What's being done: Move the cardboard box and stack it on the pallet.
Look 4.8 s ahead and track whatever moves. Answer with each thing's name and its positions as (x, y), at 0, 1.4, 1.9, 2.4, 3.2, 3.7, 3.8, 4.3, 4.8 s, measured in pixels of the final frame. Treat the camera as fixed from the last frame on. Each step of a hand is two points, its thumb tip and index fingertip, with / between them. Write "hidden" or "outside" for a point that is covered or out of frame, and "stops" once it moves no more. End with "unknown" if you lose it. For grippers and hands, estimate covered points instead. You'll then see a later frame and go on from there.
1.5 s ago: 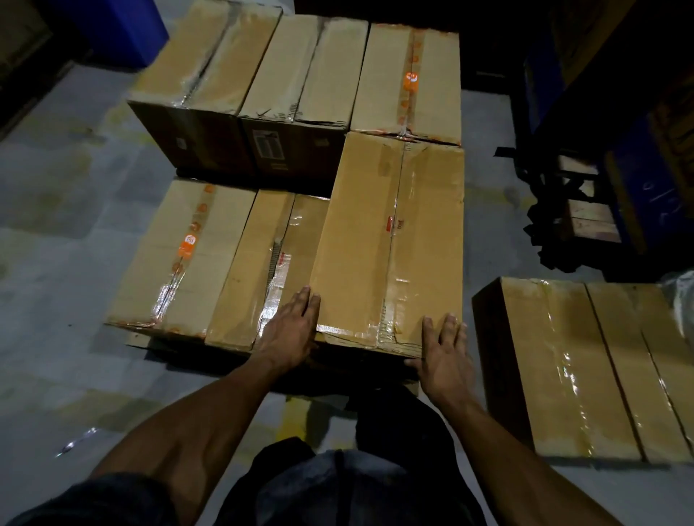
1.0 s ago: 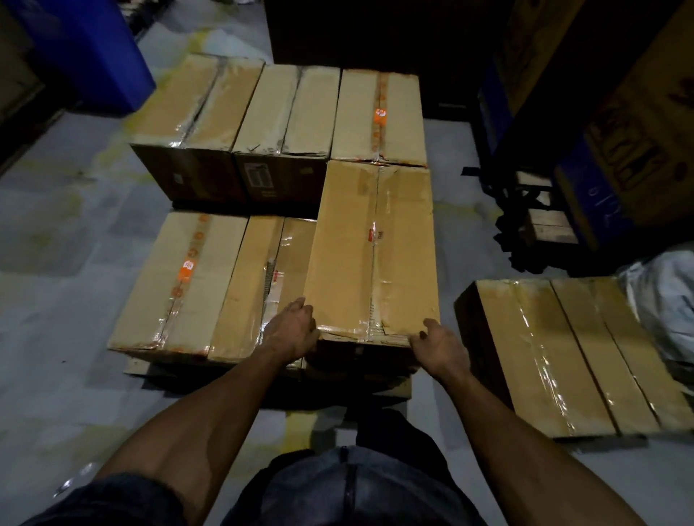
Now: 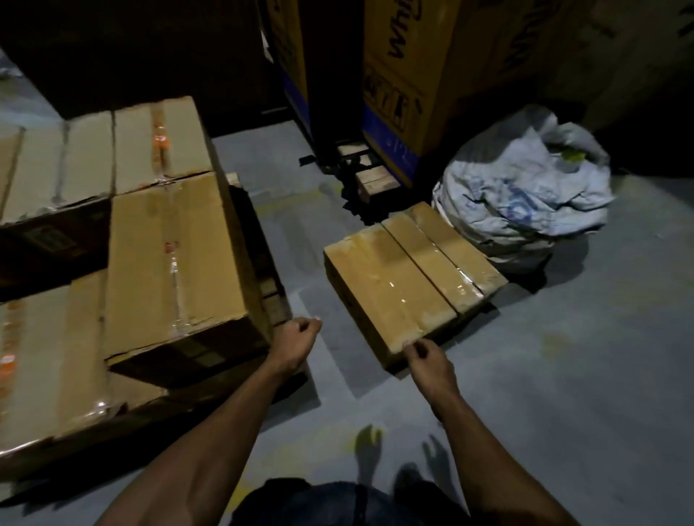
wide cardboard box with yellowish tape: (387, 287) (387, 287) (387, 287) (389, 293) (381, 305) (380, 314) (379, 314) (389, 321) (401, 301)
left hand: (320, 317)/(322, 339) (409, 269)/(408, 280) (402, 327)/(390, 340) (389, 335)/(381, 342) (390, 356)/(385, 377) (366, 320)/(354, 328) (368, 322)/(352, 330) (374, 328)/(364, 339) (392, 302)/(372, 328)
right hand: (408, 341)/(414, 342) (453, 265)/(456, 272) (447, 308)/(451, 316) (441, 315)/(449, 323) (423, 339)/(435, 334) (399, 305)/(407, 282) (399, 305)/(408, 284) (404, 303)/(411, 289) (411, 266)/(411, 248)

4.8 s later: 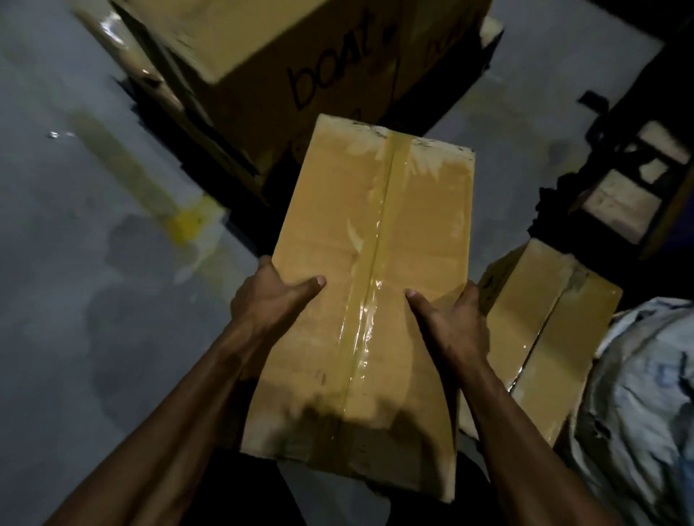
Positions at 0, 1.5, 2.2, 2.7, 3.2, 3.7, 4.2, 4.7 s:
wide cardboard box with yellowish tape: (371, 298) outside outside outside outside outside outside outside
left hand: (325, 273)/(284, 263) outside outside outside outside outside outside outside
right hand: (414, 283)/(465, 275) outside outside outside outside outside outside outside

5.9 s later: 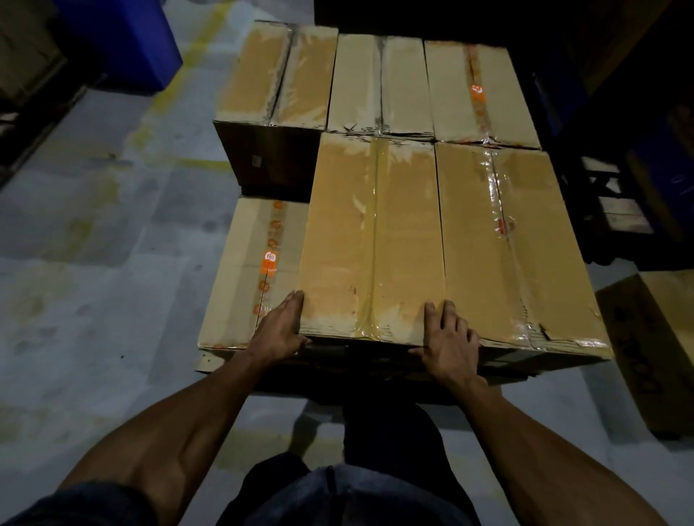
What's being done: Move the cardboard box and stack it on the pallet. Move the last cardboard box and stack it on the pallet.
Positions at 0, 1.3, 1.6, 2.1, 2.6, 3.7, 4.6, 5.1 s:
wide cardboard box with yellowish tape: (374, 233) (377, 230) (377, 227) (376, 251) stops
left hand: (311, 342)/(301, 292) (307, 341)/(300, 283) (314, 342)/(303, 290) (344, 355)/(339, 339) (455, 471)/(452, 442) outside outside outside
right hand: (407, 347)/(433, 300) (416, 348)/(433, 300) (418, 346)/(434, 310) (437, 380)/(452, 367) outside outside outside outside

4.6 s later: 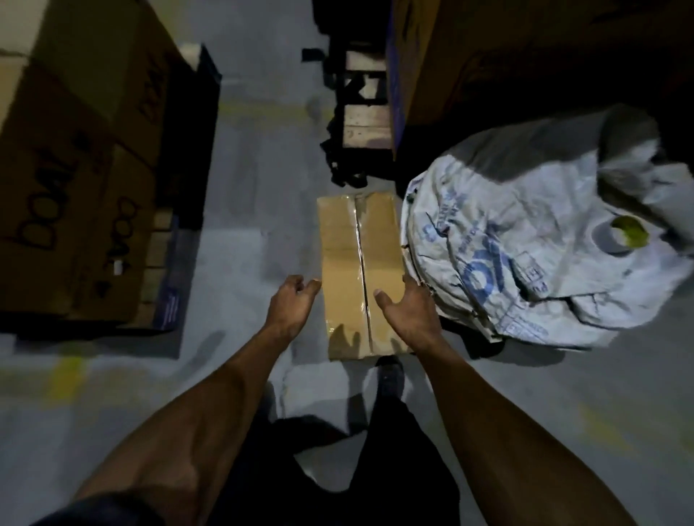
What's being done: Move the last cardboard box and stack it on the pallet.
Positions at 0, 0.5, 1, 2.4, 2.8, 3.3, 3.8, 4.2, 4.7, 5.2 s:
narrow cardboard box with clear tape: (362, 273) (362, 273) (361, 267) (3, 280) outside outside outside outside outside outside
left hand: (316, 278)/(306, 280) (345, 284)/(323, 285) (348, 281)/(330, 283) outside outside outside outside outside outside outside
right hand: (374, 289)/(403, 278) (380, 289)/(404, 277) (379, 283)/(404, 274) outside/(82, 269) outside outside outside outside outside outside

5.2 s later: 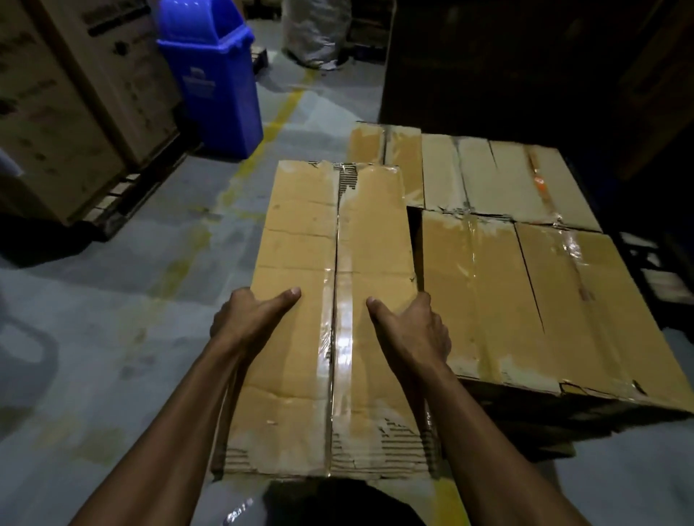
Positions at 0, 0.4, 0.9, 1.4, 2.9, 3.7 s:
narrow cardboard box with clear tape: (334, 309) (352, 274) (375, 258) (373, 271) (370, 279) (371, 277)
left hand: (300, 284)/(273, 300) (327, 260)/(305, 267) (352, 262)/(331, 266) (348, 279)/(327, 276) (324, 357)/(323, 322) (333, 346)/(324, 336)
right hand: (374, 295)/(412, 296) (381, 269)/(413, 276) (398, 273)/(428, 274) (394, 289)/(419, 280) (407, 363)/(404, 328) (388, 365)/(400, 348)

